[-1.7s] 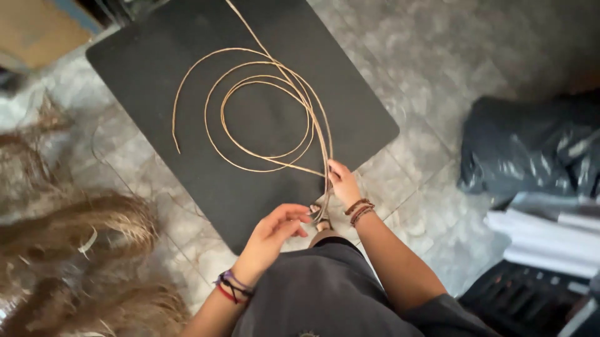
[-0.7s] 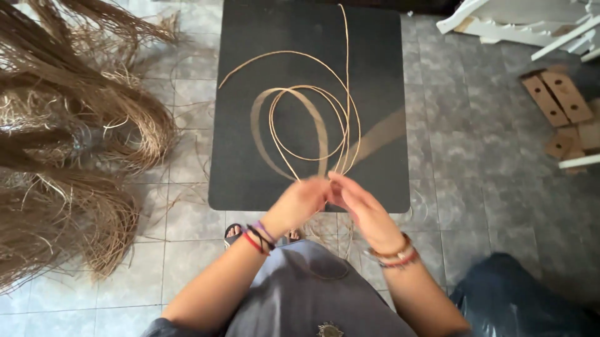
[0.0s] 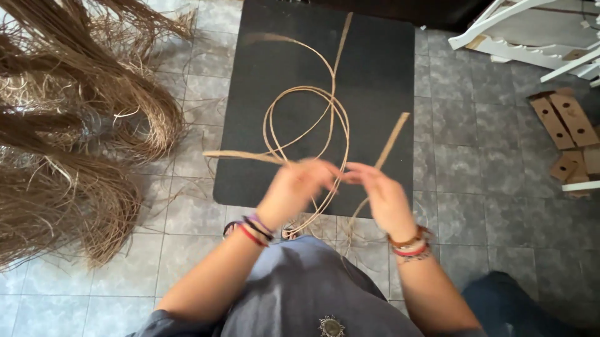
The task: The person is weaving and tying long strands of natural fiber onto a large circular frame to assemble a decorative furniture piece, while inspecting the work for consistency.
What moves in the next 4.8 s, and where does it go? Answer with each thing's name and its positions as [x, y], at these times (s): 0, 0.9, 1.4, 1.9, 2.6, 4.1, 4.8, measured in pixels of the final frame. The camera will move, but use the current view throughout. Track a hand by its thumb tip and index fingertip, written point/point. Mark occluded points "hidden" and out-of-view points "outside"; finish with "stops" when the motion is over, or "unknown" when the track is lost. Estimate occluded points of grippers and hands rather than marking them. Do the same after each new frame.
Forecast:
long tan fiber strand: [339, 175] [350, 162] [342, 171] [334, 185] [258, 235] [36, 302] outside
left hand: [331, 171]/[338, 178] [327, 143]/[331, 161] [347, 170]/[346, 181] [318, 168]/[330, 178] [232, 210]/[247, 219] outside outside
right hand: [364, 173]/[346, 164] [378, 174]/[366, 166] [354, 175]/[345, 170] [345, 188]/[339, 185] [280, 249]/[265, 258] [68, 308]/[71, 319] outside

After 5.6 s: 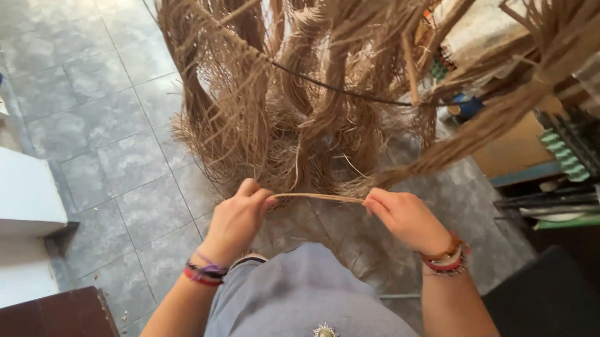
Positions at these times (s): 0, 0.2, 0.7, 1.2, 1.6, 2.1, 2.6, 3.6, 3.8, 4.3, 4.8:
long tan fiber strand: [319, 197] [315, 185] [287, 172] [295, 149] [319, 127] [310, 77] [336, 141] [333, 133] [320, 139] [334, 130] [332, 130]
left hand: [279, 203]/[276, 202] [313, 212]/[321, 159] [287, 187]/[296, 148] [264, 141]/[271, 139] [283, 131]/[287, 103] [317, 116]/[321, 87] [335, 169]/[321, 172] [324, 127]/[310, 132] [268, 135]/[255, 139] [328, 85]/[336, 84] [309, 91]/[312, 93]
right hand: [364, 201]/[367, 211] [313, 193]/[322, 197] [289, 179]/[293, 181] [331, 160]/[330, 165] [351, 124]/[347, 125] [336, 86]/[337, 86] [346, 133]/[338, 123] [342, 123]/[340, 133] stops

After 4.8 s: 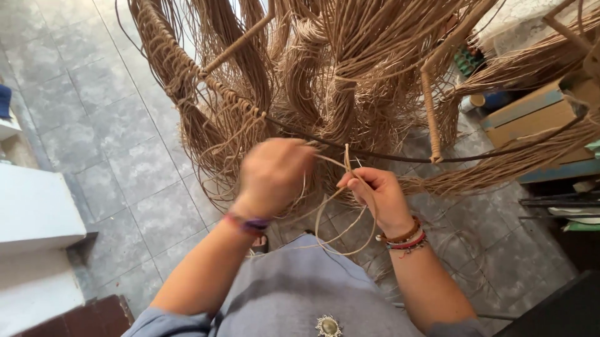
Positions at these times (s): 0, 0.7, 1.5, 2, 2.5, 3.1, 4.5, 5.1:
long tan fiber strand: [336, 192] [341, 189] [336, 192] [330, 186] [323, 171] [327, 168] [295, 174] hidden
left hand: [308, 153]/[311, 153] [327, 170]/[343, 156] [296, 187]/[302, 143] [315, 199]/[318, 158] [288, 134]/[305, 173] [285, 85]/[294, 127] [255, 157]/[262, 193] [251, 201]/[279, 185]
right hand: [348, 178]/[342, 185] [347, 181]/[343, 189] [345, 180]/[337, 190] [337, 180]/[326, 185] [338, 177]/[338, 171] [337, 184]/[339, 182] [323, 161]/[331, 160] [339, 187]/[341, 161]

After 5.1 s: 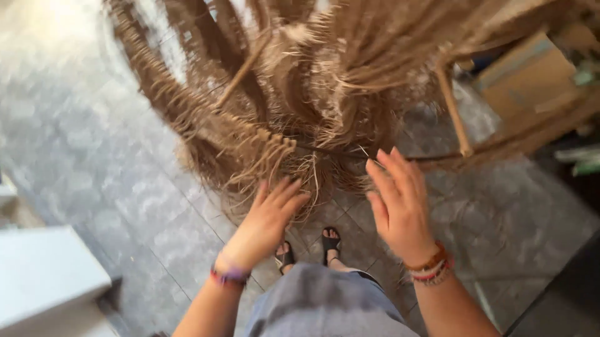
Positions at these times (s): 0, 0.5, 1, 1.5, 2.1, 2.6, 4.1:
left hand: [281, 219]/[305, 197] [461, 306]/[463, 313] outside outside outside outside outside
right hand: [372, 189]/[369, 162] [457, 332]/[463, 312] outside outside outside outside outside

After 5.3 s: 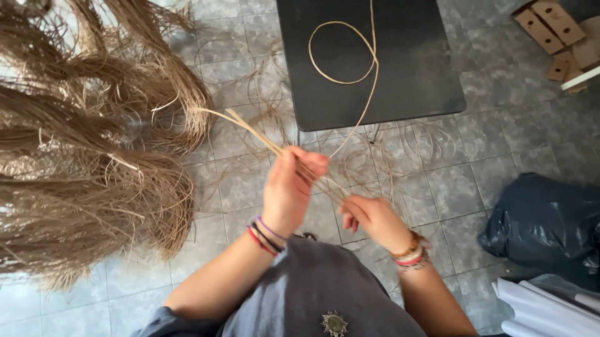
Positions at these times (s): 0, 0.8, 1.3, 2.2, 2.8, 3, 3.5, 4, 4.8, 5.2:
long tan fiber strand: [321, 183] [321, 188] [320, 189] [312, 167] [231, 188] [200, 205] [94, 221] [26, 168] outside outside
left hand: [287, 153]/[303, 155] [304, 169]/[319, 175] [295, 169]/[309, 174] [235, 177]/[238, 170] [186, 232]/[186, 207] [197, 216]/[197, 196] [92, 234]/[90, 218] [23, 168]/[22, 161] outside outside
right hand: [345, 203]/[344, 219] [329, 198]/[324, 212] [336, 204]/[332, 219] [392, 176]/[388, 182] [282, 170]/[286, 174] [206, 201]/[212, 201] [97, 216]/[111, 215] [36, 165]/[48, 163] outside outside

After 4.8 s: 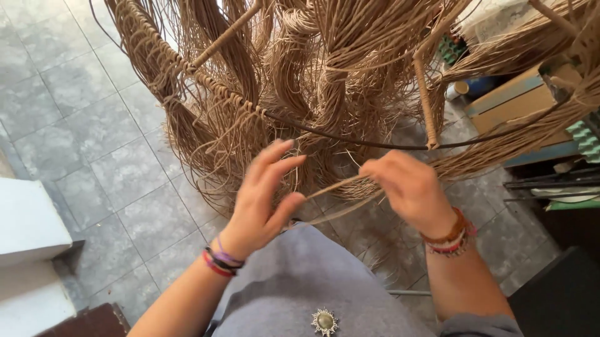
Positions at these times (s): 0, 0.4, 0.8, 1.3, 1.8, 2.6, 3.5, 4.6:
long tan fiber strand: [336, 185] [330, 111] [347, 140] [353, 163] [348, 165] [338, 166] [321, 148] [313, 169]
left hand: [302, 192]/[303, 156] [328, 178]/[330, 143] [331, 149]/[326, 153] [354, 169]/[350, 166] [314, 144]/[327, 150] [325, 141]/[335, 127] [249, 166]/[249, 149] [264, 176]/[273, 160]
right hand: [371, 172]/[361, 172] [356, 114]/[358, 116] [359, 151]/[372, 124] [349, 181]/[354, 180] [353, 170]/[349, 177] [342, 169]/[336, 167] [339, 168]/[332, 162] [325, 176]/[322, 169]

